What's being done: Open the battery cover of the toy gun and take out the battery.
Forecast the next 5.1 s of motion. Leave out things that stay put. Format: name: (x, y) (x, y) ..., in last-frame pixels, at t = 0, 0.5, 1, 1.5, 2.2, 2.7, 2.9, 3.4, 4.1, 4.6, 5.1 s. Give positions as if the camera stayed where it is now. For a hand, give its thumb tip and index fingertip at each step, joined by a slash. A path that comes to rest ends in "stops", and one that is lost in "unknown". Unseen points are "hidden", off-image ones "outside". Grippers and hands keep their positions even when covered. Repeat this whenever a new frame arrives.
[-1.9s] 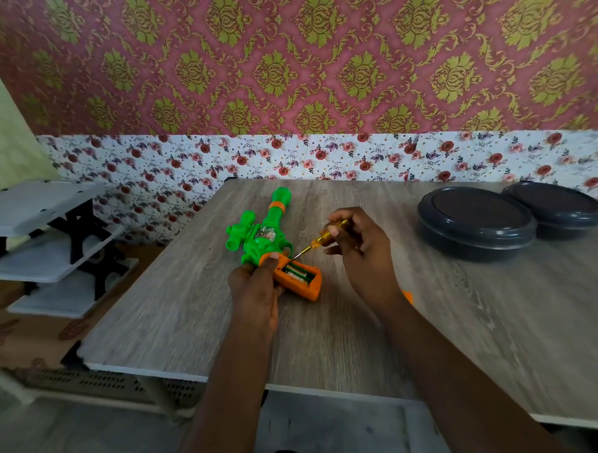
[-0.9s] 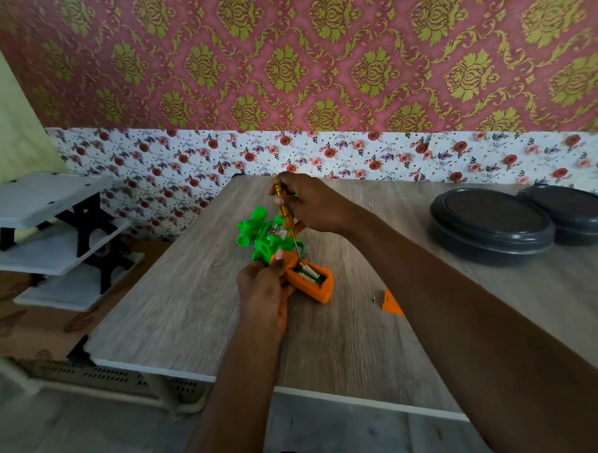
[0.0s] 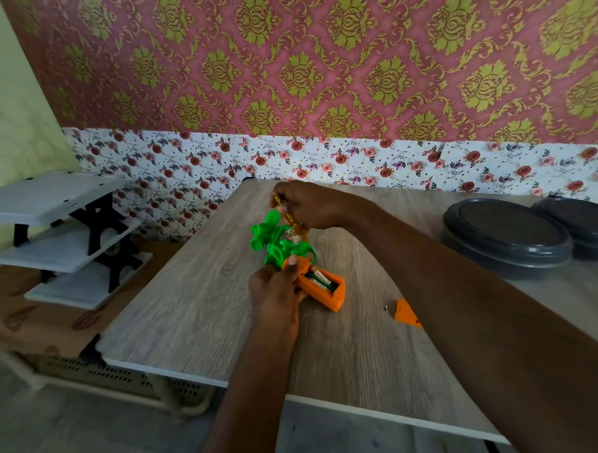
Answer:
yellow screwdriver: (293, 224) (309, 217) (307, 222) (297, 231) (318, 232) (331, 207) (325, 227) (329, 214) (342, 246) (342, 251) (375, 265)
AA battery: (321, 278) (322, 278) (322, 278) (323, 279) (319, 273) (329, 264) (333, 261) (341, 254) stops
right hand: (288, 207)/(278, 209) (310, 193)/(299, 188) (307, 200)/(297, 193) (293, 204)/(278, 205) (302, 250)/(301, 230) (332, 231)/(320, 195) (335, 251)/(316, 219) (330, 219)/(318, 206) (342, 223)/(342, 214) (338, 230)/(348, 222) (393, 248)/(402, 248)

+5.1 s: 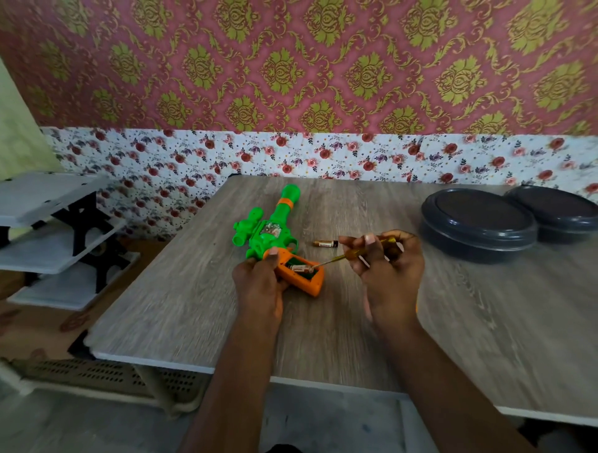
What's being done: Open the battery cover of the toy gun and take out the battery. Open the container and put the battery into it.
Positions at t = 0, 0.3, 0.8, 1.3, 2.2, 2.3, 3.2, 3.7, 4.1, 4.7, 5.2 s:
green and orange toy gun: (271, 234) (271, 236) (273, 236) (278, 232) (268, 232) (267, 231) (307, 199) (276, 206) (253, 245) stops
yellow screwdriver: (355, 253) (351, 239) (322, 235) (335, 235) hidden hidden hidden (301, 225) stops
AA battery: (302, 268) (307, 271) (306, 248) (319, 254) stops
left hand: (278, 252)/(279, 251) (280, 254)/(282, 249) (280, 252)/(284, 249) (288, 242)/(286, 250) (276, 246)/(273, 245) (275, 246)/(274, 246) (324, 217)/(303, 199) (290, 207)/(280, 208) (261, 262)/(265, 271) (263, 259)/(259, 288) (310, 244)/(311, 237)
right hand: (371, 236)/(379, 236) (375, 207)/(378, 203) (311, 248)/(318, 244) (326, 250)/(337, 250) (303, 227)/(296, 226) (303, 229)/(296, 228) (314, 251)/(296, 240) (325, 240)/(321, 248) (319, 267)/(308, 263) (327, 264)/(315, 254) (365, 249)/(362, 236)

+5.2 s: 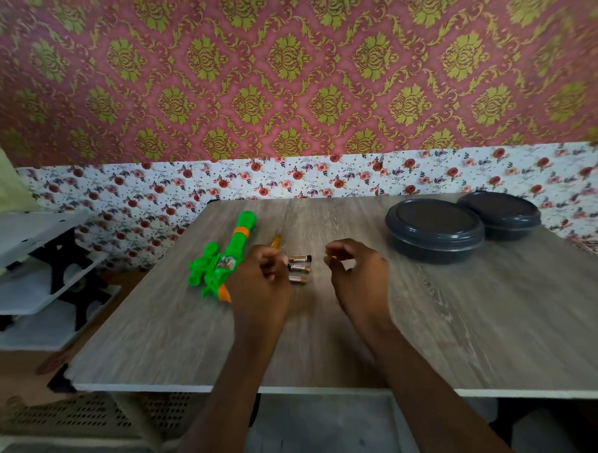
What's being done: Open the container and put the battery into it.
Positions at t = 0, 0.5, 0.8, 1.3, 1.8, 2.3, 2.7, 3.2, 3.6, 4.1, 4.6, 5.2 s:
large clear round container: (434, 245) (434, 245) (434, 242) (389, 243) (381, 250) (381, 249) (377, 250) (381, 247) (379, 241) (379, 243) (377, 244) (389, 240)
large dark round lid: (435, 220) (435, 220) (436, 218) (391, 220) (383, 225) (383, 224) (380, 224) (385, 221) (387, 217) (385, 217) (381, 218) (400, 207)
left hand: (280, 259)/(280, 253) (402, 234)/(392, 217) (414, 230)/(401, 216) (354, 218)/(353, 218) (342, 223)/(353, 225) (345, 226)/(353, 227) (344, 229)/(354, 229) (354, 230)/(358, 226) (379, 242)/(363, 215) (378, 235)/(360, 215) (374, 238)/(360, 220) (377, 243)/(370, 225)
right hand: (331, 260)/(327, 248) (433, 250)/(438, 220) (446, 255)/(437, 230) (421, 252)/(417, 224) (403, 248)/(403, 228) (407, 249)/(397, 227) (405, 251)/(391, 228) (410, 250)/(398, 232) (399, 239)/(399, 233) (382, 244)/(391, 230) (392, 237)/(389, 231) (411, 215)/(408, 196)

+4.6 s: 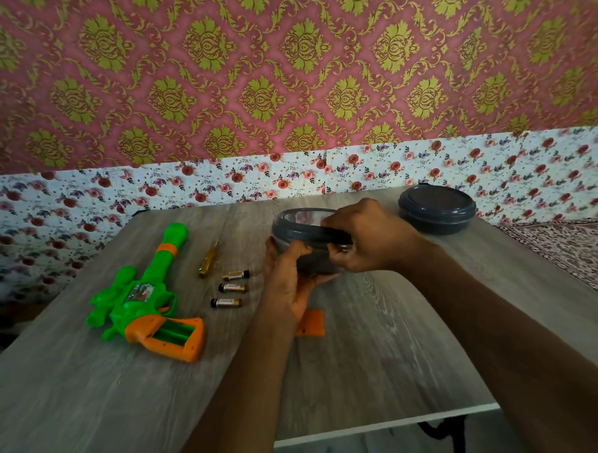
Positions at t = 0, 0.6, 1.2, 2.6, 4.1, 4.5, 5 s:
large clear round container: (316, 254) (328, 248) (296, 241) (323, 247) (322, 250) stops
large dark round lid: (317, 225) (339, 210) (368, 209) (345, 209) stops
left hand: (312, 247)/(298, 227) (315, 252)/(309, 232) (269, 239)/(250, 231) (332, 250)/(310, 235) (269, 266)/(259, 257) (261, 267)/(256, 257) (291, 226)/(293, 222)
right hand: (328, 247)/(327, 239) (349, 218)/(346, 197) (390, 199)/(405, 196) (361, 240)/(362, 238) (354, 243)/(362, 236) stops

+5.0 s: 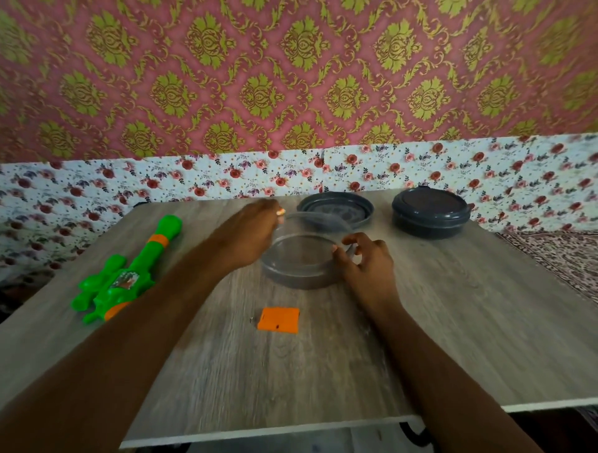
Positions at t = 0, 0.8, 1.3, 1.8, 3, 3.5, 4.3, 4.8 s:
large clear round container: (306, 250) (301, 251) (292, 247) (291, 247) (290, 261) (300, 259) (309, 247) (310, 233)
large dark round lid: (335, 208) (335, 208) (333, 206) (310, 152) (291, 232) (302, 228) (311, 216) (311, 206)
left hand: (275, 223)/(277, 218) (288, 239)/(279, 248) (267, 243)/(259, 247) (267, 206)/(253, 192) (247, 220)/(238, 228) (255, 199)/(254, 219) (293, 214)/(277, 220) (311, 209)/(284, 211)
right hand: (337, 245)/(347, 237) (350, 234)/(351, 229) (338, 229)/(338, 221) (352, 162)/(345, 168) (329, 208)/(336, 230) (336, 199)/(338, 213) (346, 211)/(348, 220) (341, 205)/(346, 209)

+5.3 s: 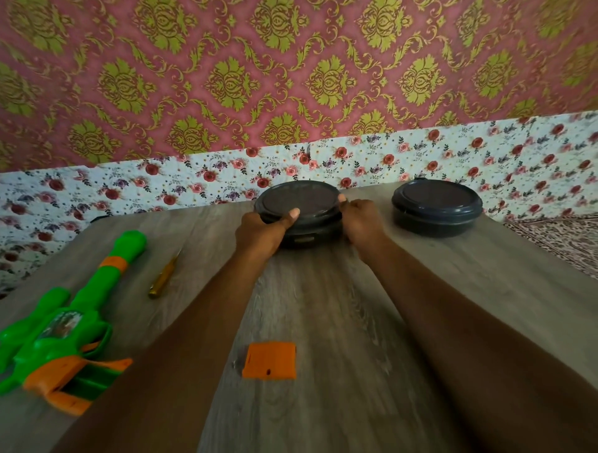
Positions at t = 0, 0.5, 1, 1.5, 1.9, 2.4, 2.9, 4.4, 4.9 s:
small clear round container: (435, 220) (439, 216) (363, 247) (213, 311) (191, 305) (184, 310) (183, 312) (193, 310) (194, 308)
small dark round lid: (436, 197) (442, 193) (367, 220) (227, 263) (206, 258) (202, 261) (199, 261) (190, 267) (248, 225)
left hand: (302, 202)/(276, 216) (293, 213)/(270, 222) (302, 252)/(298, 240) (192, 257)/(240, 241) (184, 251)/(237, 236) (188, 250)/(241, 233) (186, 251)/(240, 232) (200, 253)/(245, 237) (186, 255)/(236, 244)
right hand: (342, 195)/(343, 207) (438, 225)/(438, 203) (383, 252)/(381, 229) (282, 288)/(277, 251) (269, 278)/(269, 246) (272, 286)/(266, 234) (267, 280)/(259, 237) (226, 262)/(227, 223) (284, 187)/(286, 173)

